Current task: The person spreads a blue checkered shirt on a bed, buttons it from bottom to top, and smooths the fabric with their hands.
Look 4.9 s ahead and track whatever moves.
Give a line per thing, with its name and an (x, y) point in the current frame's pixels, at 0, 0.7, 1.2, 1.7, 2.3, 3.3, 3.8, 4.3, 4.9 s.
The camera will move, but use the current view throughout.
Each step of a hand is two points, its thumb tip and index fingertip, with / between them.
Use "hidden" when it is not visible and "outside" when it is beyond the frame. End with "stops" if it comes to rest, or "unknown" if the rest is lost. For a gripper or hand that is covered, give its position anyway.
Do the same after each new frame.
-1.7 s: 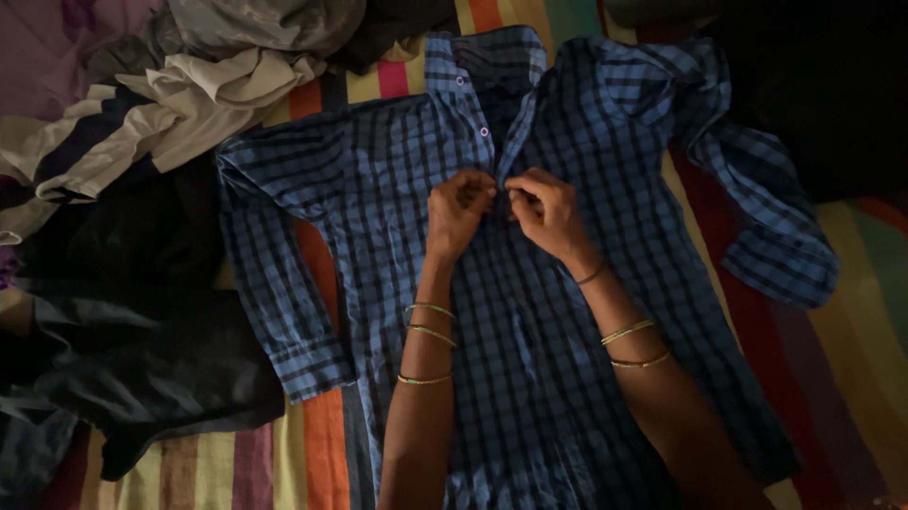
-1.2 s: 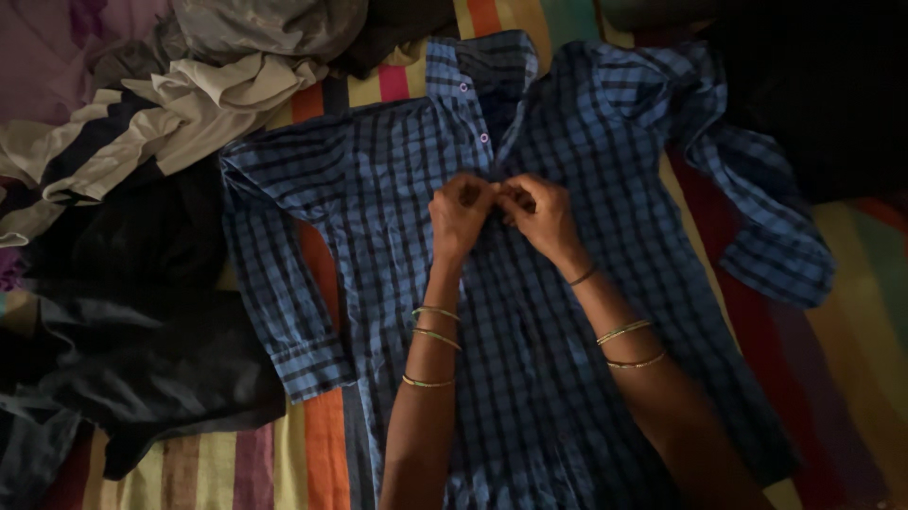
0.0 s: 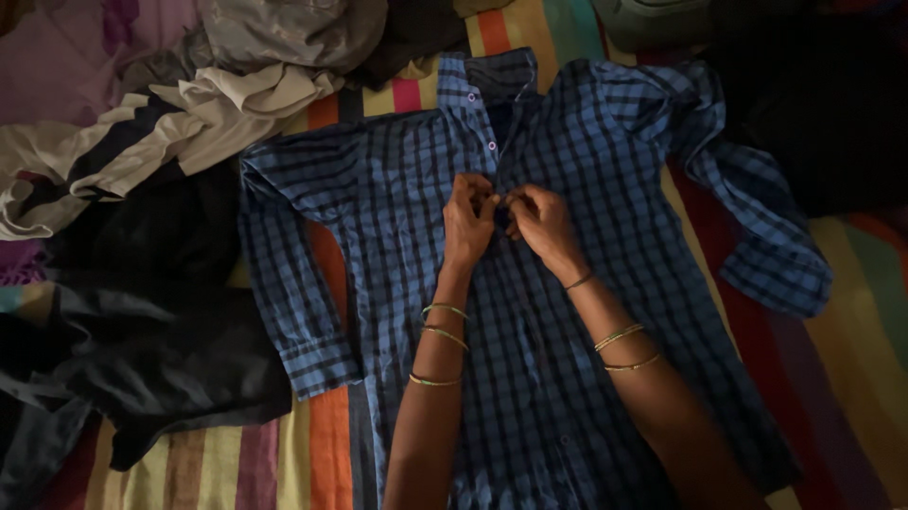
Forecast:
blue checkered shirt: (522, 283) (523, 285) (513, 283) (514, 276) (525, 269) stops
left hand: (496, 194)/(482, 183) (485, 195)/(482, 179) (475, 155)/(472, 144) (480, 154)/(473, 151) (474, 160)/(469, 161) (478, 156)/(476, 153) stops
right hand: (511, 200)/(504, 202) (485, 157)/(512, 150) (501, 157)/(505, 163) (495, 152)/(500, 153) (519, 144)/(523, 147) (504, 152)/(505, 151) (493, 152)/(497, 142) (493, 158)/(499, 147) (494, 156)/(493, 158)

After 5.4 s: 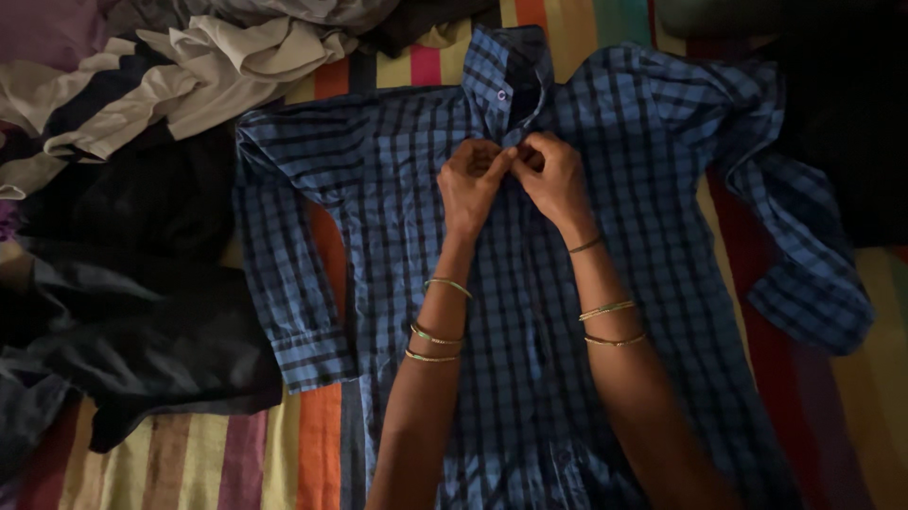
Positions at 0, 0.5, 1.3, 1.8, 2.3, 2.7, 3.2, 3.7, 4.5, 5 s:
left hand: (513, 148)/(497, 150) (500, 149)/(496, 148) (491, 151)/(482, 139) (493, 152)/(482, 137) (508, 163)/(508, 157) (499, 131)/(495, 121) (502, 116)/(489, 120) (478, 131)/(478, 130) (478, 125)/(478, 127) (457, 123)/(458, 122)
right hand: (507, 155)/(518, 153) (501, 157)/(509, 148) (504, 153)/(504, 152) (509, 147)/(508, 152) (510, 134)/(541, 113) (533, 133)/(542, 124) (534, 121)/(539, 112) (525, 120)/(519, 113) (531, 124)/(538, 132) (548, 121)/(549, 125)

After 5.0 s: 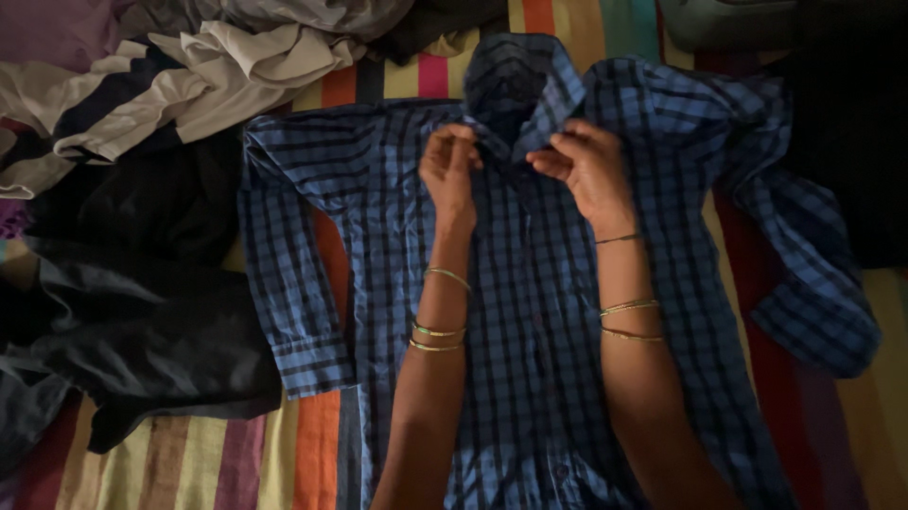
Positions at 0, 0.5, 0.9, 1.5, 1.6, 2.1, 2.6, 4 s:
left hand: (466, 132)/(467, 131) (449, 131)/(450, 134) (457, 129)/(459, 143) (407, 146)/(404, 128) (405, 135)/(417, 125) (479, 145)/(461, 144) (477, 141)/(477, 136) (435, 131)/(439, 143)
right hand: (556, 133)/(556, 137) (555, 131)/(588, 96) (557, 129)/(579, 92) (608, 130)/(615, 98) (617, 118)/(608, 103) (569, 106)/(590, 108) (583, 108)/(582, 130) (628, 96)/(625, 117)

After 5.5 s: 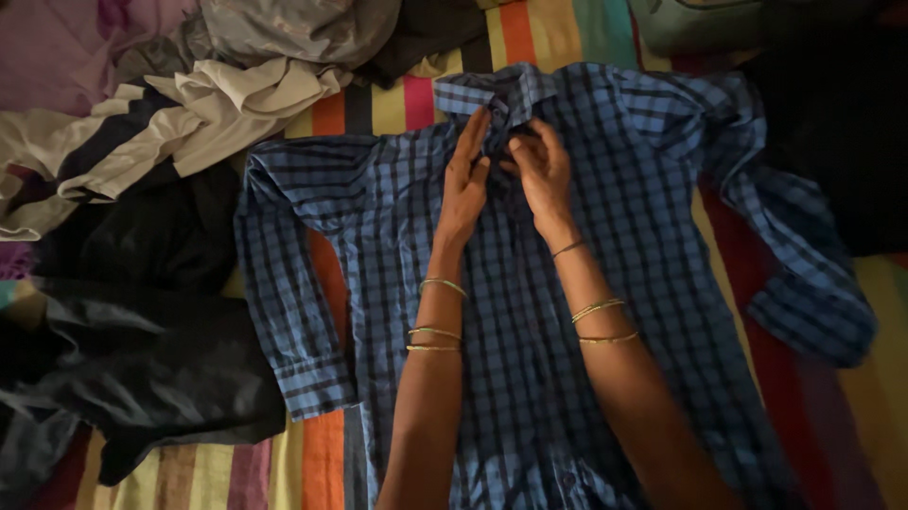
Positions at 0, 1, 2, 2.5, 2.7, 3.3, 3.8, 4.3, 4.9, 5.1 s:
left hand: (485, 167)/(480, 113) (491, 126)/(485, 109) (463, 133)/(464, 133) (458, 121)/(457, 125) (464, 126)/(463, 127) (485, 130)/(483, 130) stops
right hand: (514, 143)/(523, 120) (515, 120)/(520, 122) (523, 114)/(518, 105) (527, 115)/(520, 110) (514, 120)/(513, 120) (504, 130)/(503, 130) (499, 136)/(497, 132) (500, 133)/(502, 135) (497, 138)/(499, 133) (495, 138)/(497, 134)

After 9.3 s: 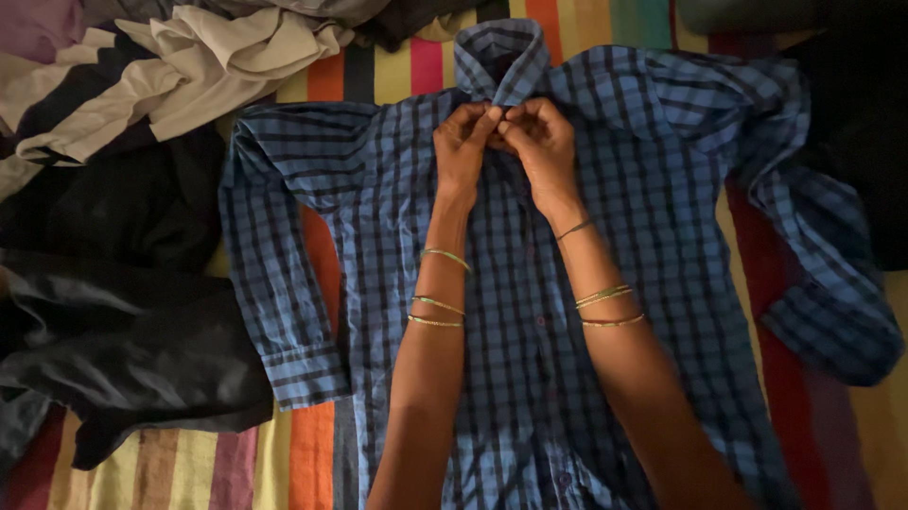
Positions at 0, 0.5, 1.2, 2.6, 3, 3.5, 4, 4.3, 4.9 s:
blue checkered shirt: (535, 282) (534, 282) (534, 283) (534, 283) (533, 285) (535, 286) (529, 287) (529, 289) (510, 290)
left hand: (495, 110)/(497, 111) (496, 110)/(501, 116) (495, 110)/(500, 116) (498, 120)/(500, 113) (502, 119)/(490, 112) (515, 131)/(512, 127) (477, 129)/(491, 99) (479, 114)/(463, 58) (290, 124)/(273, 121)
right hand: (504, 123)/(510, 118) (502, 125)/(514, 117) (508, 119)/(508, 114) (516, 118)/(509, 115) (519, 113)/(512, 116) (532, 96)/(533, 112) (534, 105)/(531, 106) (534, 116)/(551, 80) (534, 125)/(545, 89)

